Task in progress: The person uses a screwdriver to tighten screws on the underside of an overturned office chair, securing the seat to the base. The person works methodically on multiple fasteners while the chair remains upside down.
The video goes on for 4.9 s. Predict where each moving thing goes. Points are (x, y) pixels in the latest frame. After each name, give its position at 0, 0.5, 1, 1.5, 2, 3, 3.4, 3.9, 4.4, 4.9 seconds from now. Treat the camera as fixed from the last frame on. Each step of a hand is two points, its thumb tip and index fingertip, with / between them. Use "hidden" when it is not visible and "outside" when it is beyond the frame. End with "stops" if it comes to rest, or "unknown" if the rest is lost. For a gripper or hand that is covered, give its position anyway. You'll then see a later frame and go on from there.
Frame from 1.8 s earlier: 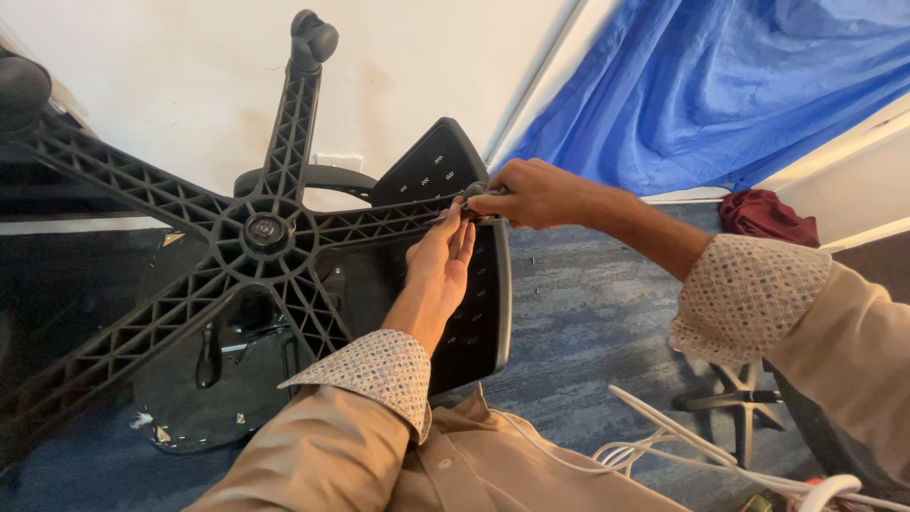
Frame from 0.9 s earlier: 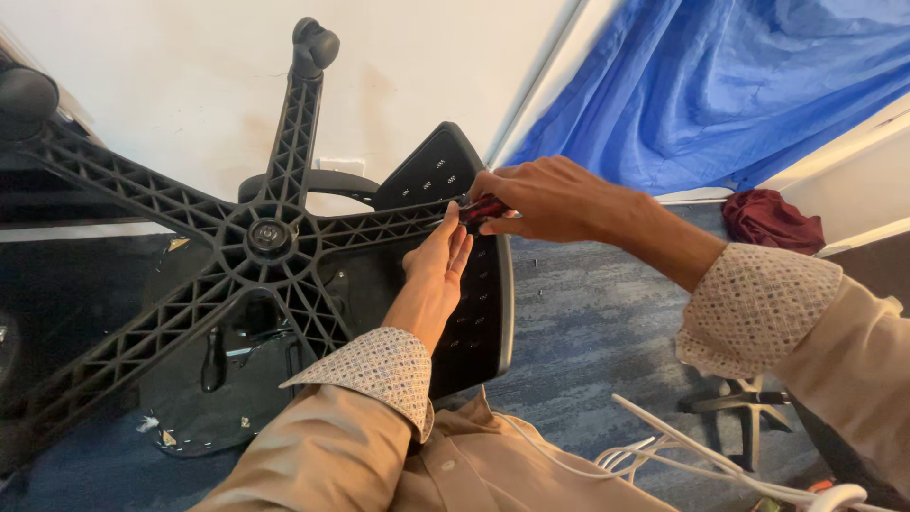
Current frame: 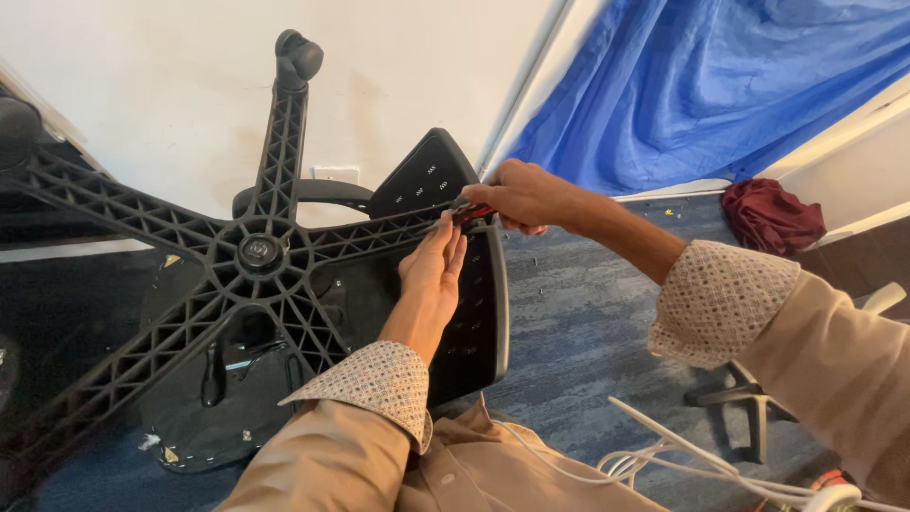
right hand: (466, 195)/(491, 219) (468, 196)/(493, 209) (470, 208)/(491, 211) (473, 217)/(494, 215) (475, 228)/(481, 208) (468, 228)/(470, 197) (466, 206)/(489, 229) (467, 204)/(501, 234) (476, 202)/(508, 230) (472, 212)/(499, 225)

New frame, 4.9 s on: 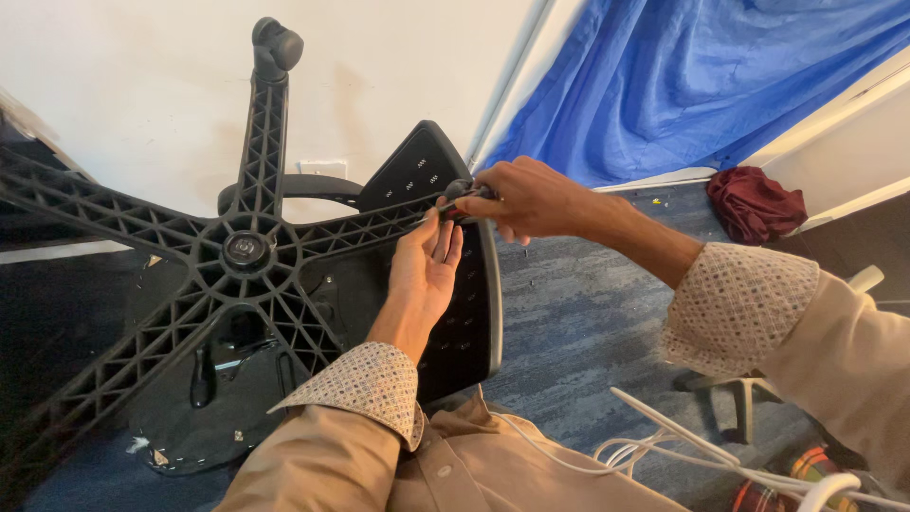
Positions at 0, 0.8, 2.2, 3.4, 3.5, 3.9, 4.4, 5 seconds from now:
red and black screwdriver: (459, 208) (456, 208) (507, 172) (523, 184) (519, 197) (524, 268) (508, 255) (479, 217)
black office chair with casters: (263, 270) (263, 270) (263, 270) (287, 264) (282, 266) (274, 259) (287, 241) (254, 265)
left hand: (427, 211)/(434, 212) (428, 208)/(432, 220) (441, 236)/(420, 191) (437, 233)/(396, 209) (438, 244)/(394, 223) (434, 238)/(387, 221) (423, 224)/(399, 185) (408, 237)/(382, 200)
right hand: (460, 205)/(487, 218) (450, 223)/(456, 202) (524, 165)/(532, 169) (542, 169)/(544, 176) (534, 180)/(539, 196) (544, 226)/(535, 250) (482, 267)/(506, 247) (466, 230)/(477, 205)

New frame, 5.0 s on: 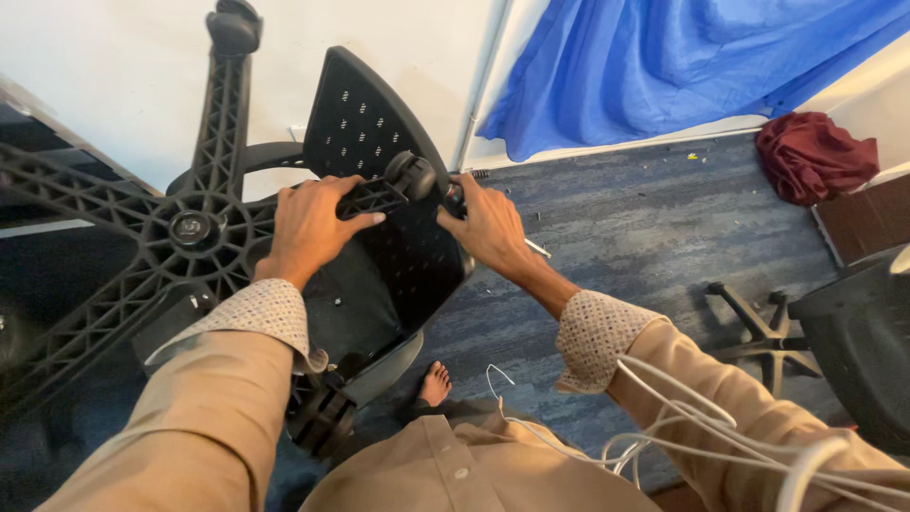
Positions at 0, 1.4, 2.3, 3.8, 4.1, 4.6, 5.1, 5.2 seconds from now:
red and black screwdriver: (455, 196) (538, 152) (525, 113) (479, 121) (483, 119) stops
black office chair with casters: (212, 250) (308, 244) (302, 241) (276, 223) stops
left hand: (380, 219)/(356, 180) (437, 201)/(430, 161) (436, 212)/(432, 176) (493, 147)/(479, 129) (489, 139)/(488, 129) (488, 140)/(481, 111) (490, 150)/(485, 126) (488, 150)/(489, 119)
right hand: (440, 211)/(454, 184) (507, 174)/(517, 139) (544, 61)/(552, 65) (482, 113)/(521, 102) (488, 112)/(499, 72) (485, 113)/(500, 66) (494, 125)/(510, 82) (494, 132)/(501, 83)

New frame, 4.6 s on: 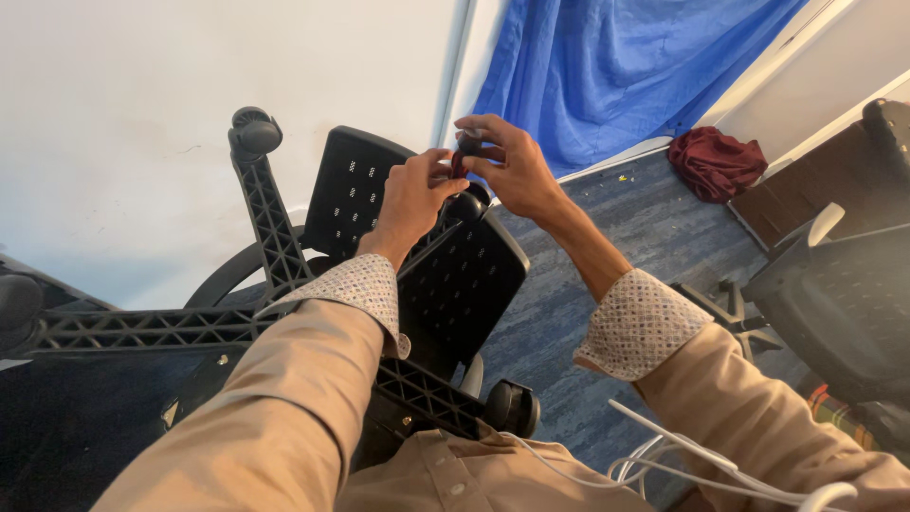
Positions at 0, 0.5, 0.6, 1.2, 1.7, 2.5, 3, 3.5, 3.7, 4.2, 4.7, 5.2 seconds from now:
right hand: (461, 159)/(465, 118) (471, 167)/(475, 129) (473, 172)/(469, 131) (460, 173)/(454, 137) (449, 171)/(449, 138) (455, 168)/(467, 135) (457, 167)/(460, 132) (456, 165)/(462, 128) (459, 162)/(475, 137) (459, 164)/(460, 137) (456, 165)/(464, 131) (454, 150)/(479, 129)

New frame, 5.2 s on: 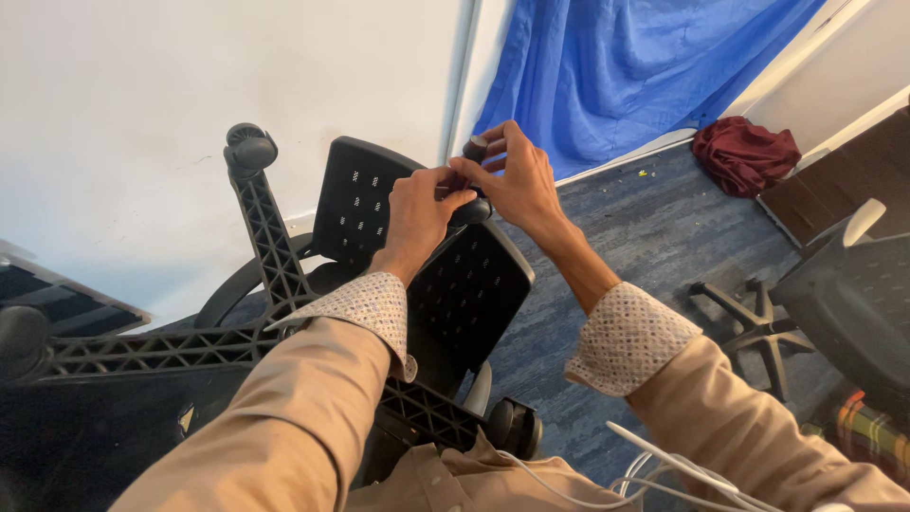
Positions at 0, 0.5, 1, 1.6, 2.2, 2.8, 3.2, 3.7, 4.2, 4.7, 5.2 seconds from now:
right hand: (457, 162)/(483, 140) (459, 166)/(488, 143) (454, 166)/(482, 145) (451, 159)/(480, 149) (453, 156)/(483, 132) (448, 160)/(468, 127) (450, 165)/(482, 142) (448, 163)/(481, 143) (447, 175)/(480, 147) (454, 173)/(477, 147) (456, 169)/(469, 140)

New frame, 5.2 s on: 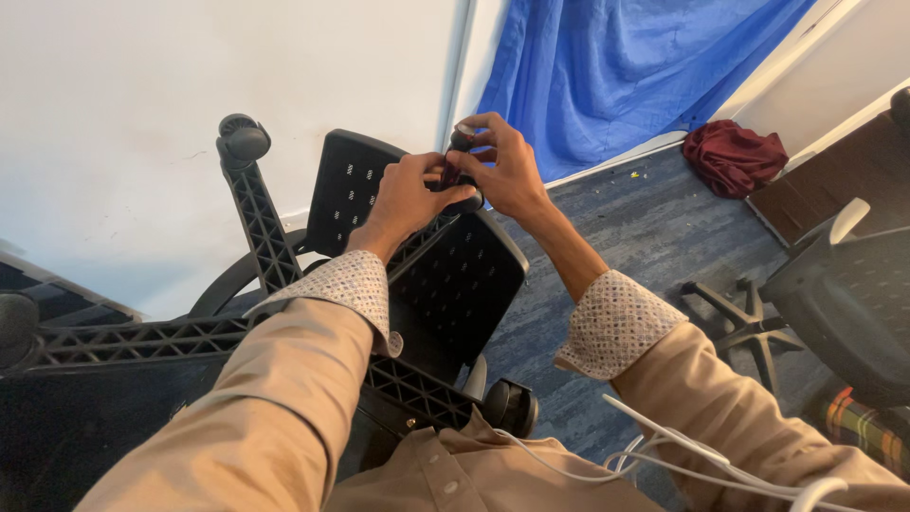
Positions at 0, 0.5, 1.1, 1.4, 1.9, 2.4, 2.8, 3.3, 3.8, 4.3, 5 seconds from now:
red and black screwdriver: (455, 158) (461, 150) (457, 165) (460, 183) (461, 183) (453, 189) (457, 193) (463, 189) stops
left hand: (466, 186)/(453, 167) (466, 180)/(453, 159) (435, 187)/(432, 184) (441, 196)/(458, 192) (442, 198)/(463, 202) (436, 186)/(454, 200) (441, 188)/(454, 195) (447, 190)/(459, 194) (448, 191)/(455, 192) (445, 187)/(457, 193) (455, 183)/(464, 188)
right hand: (452, 156)/(464, 128) (450, 153)/(450, 126) (450, 161)/(458, 139) (455, 162)/(484, 167) (463, 194)/(467, 185) (443, 198)/(448, 182) (449, 174)/(478, 190) (454, 167)/(488, 195) (453, 175)/(490, 197) (460, 188)/(470, 181) (460, 170)/(485, 194)

